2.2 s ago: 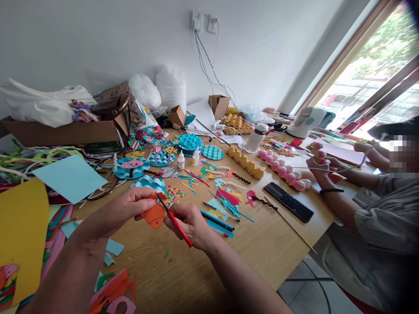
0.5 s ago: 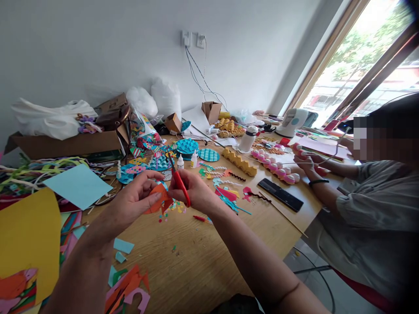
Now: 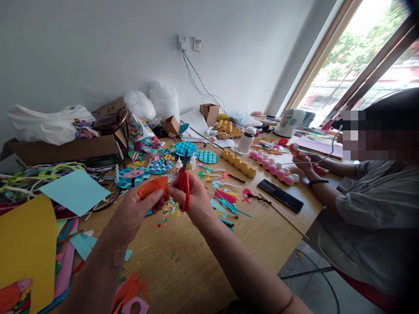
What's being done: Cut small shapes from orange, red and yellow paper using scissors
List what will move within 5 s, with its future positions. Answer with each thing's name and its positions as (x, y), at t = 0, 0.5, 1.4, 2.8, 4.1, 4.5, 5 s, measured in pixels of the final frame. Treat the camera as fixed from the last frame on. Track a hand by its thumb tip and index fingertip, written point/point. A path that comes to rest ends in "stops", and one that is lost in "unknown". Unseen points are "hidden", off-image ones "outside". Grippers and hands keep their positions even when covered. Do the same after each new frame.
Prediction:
red-handled scissors: (185, 183) (177, 227) (180, 223) (183, 223) stops
orange paper fish: (153, 188) (141, 184) (146, 185) (151, 186) (154, 188) (155, 188) (156, 191)
left hand: (165, 189)/(166, 191) (156, 185)/(154, 188) (161, 187)/(160, 189) (164, 190)/(164, 194) (166, 192)/(167, 194) (166, 191)/(168, 195) (164, 190)/(161, 192)
right hand: (165, 188)/(175, 186) (164, 223)/(175, 234) (165, 218)/(177, 228) (171, 217)/(182, 229) stops

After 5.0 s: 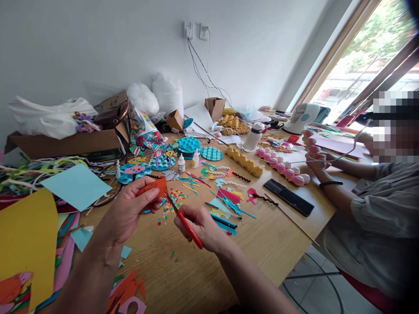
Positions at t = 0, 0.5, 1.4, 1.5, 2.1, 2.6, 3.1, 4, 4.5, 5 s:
red-handled scissors: (185, 223) (189, 222) (190, 223) (190, 223) (188, 226) (186, 228) (173, 249) (188, 226) (184, 212) (169, 187)
orange paper fish: (154, 190) (166, 200) (169, 203) (169, 203) (166, 209) (160, 214) (136, 212) (4, 288) stops
orange paper fish: (130, 285) (130, 285) (130, 285) (130, 285) (130, 285) (130, 285) (130, 285) (141, 268) (143, 223) (158, 204)
left hand: (162, 190)/(159, 191) (173, 195)/(170, 199) (173, 194)/(173, 200) (174, 194)/(172, 201) (174, 196)/(168, 207) (171, 198)/(166, 208) (142, 205)/(141, 217) (153, 256)/(148, 265) (155, 210)/(146, 217) (167, 205)/(163, 198)
right hand: (169, 220)/(184, 230) (178, 214)/(181, 227) (177, 213)/(184, 228) (176, 215)/(185, 227) (172, 220)/(183, 229) (169, 224)/(182, 232) (156, 254)/(172, 258) (186, 220)/(184, 238) (170, 221)/(176, 216) (159, 197)/(167, 189)

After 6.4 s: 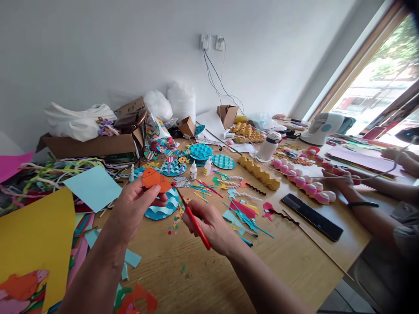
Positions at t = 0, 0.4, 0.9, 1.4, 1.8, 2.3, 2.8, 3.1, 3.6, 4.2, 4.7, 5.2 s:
red-handled scissors: (195, 222) (189, 230) (189, 230) (188, 229) (188, 229) (189, 229) stops
orange paper fish: (155, 181) (157, 182) (158, 183) (159, 182) (160, 183) (162, 182) (162, 184) (163, 186) (165, 187) (166, 191) stops
left hand: (164, 186)/(164, 187) (167, 188)/(167, 189) (170, 187)/(169, 188) (169, 188)/(169, 189) (170, 188)/(170, 189) (171, 188)/(171, 190) (169, 188)/(167, 191) (167, 189)/(168, 194) (168, 190)/(170, 197) stops
right hand: (180, 213)/(190, 226) (172, 221)/(185, 236) (172, 219)/(184, 234) (171, 219)/(184, 234) (172, 221)/(187, 233) (173, 223)/(189, 234) (173, 226)/(190, 235) (174, 226)/(190, 235) (175, 226)/(193, 236) stops

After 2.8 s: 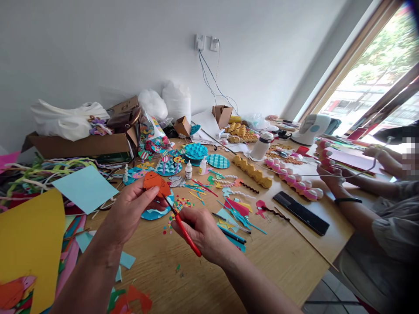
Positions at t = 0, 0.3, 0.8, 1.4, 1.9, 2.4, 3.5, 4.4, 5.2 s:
red-handled scissors: (183, 229) (185, 230) (186, 230) (185, 231) (186, 231) (186, 230) (189, 227) (193, 223) (193, 223)
orange paper fish: (156, 183) (158, 185) (160, 186) (161, 190) (161, 190) (162, 189) (164, 190) (172, 192) (173, 192)
left hand: (164, 187)/(162, 190) (162, 188)/(163, 193) (163, 189)/(165, 196) (163, 189)/(167, 196) (164, 189)/(168, 196) (166, 189)/(167, 198) (168, 190)/(165, 191) (177, 195)/(173, 197) (179, 193)/(177, 199)
right hand: (168, 224)/(185, 233) (169, 225)/(185, 234) (170, 225)/(188, 234) (170, 226)/(187, 234) (170, 225)/(188, 234) (171, 225)/(188, 233) (173, 220)/(185, 233) (179, 214)/(184, 229) (179, 215)/(185, 230)

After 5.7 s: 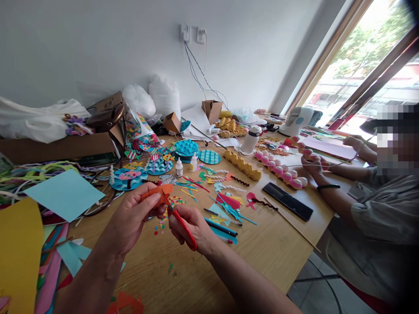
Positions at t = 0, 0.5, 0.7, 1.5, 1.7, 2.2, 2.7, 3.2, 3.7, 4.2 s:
orange paper fish: (158, 193) (157, 194) (156, 195) (158, 197) (161, 197) (165, 200) (166, 201) (164, 203) stops
left hand: (164, 194)/(162, 201) (162, 194)/(161, 200) (163, 195)/(161, 201) (161, 193)/(158, 204) (163, 194)/(162, 204) (167, 196)/(169, 205) (167, 197)/(168, 206) (165, 197)/(162, 211) (166, 197)/(164, 209) (167, 197)/(166, 210)

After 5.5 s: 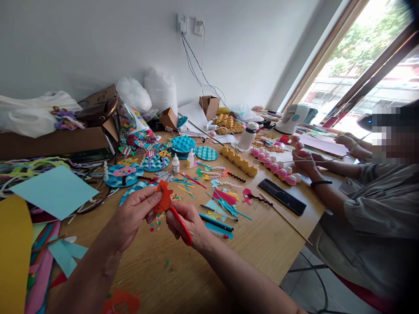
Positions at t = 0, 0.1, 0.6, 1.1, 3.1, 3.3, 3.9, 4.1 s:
red-handled scissors: (181, 223) (181, 223) (179, 224) (178, 224) (173, 223) (169, 204) (174, 190) (173, 191)
orange paper fish: (163, 198) (163, 198) (159, 201) (153, 204) hidden hidden hidden hidden
orange paper fish: hidden hidden hidden hidden hidden (127, 222) (135, 195) (129, 191)
left hand: (166, 192)/(163, 205) (166, 192)/(163, 205) (162, 194)/(160, 206) (158, 196)/(158, 206) unknown
right hand: (163, 211)/(171, 225) (163, 210)/(170, 225) (160, 216)/(170, 226) (160, 218)/(169, 226) (160, 242)/(166, 235) (144, 222)/(156, 205) (148, 196)/(160, 190) (147, 196)/(159, 191)

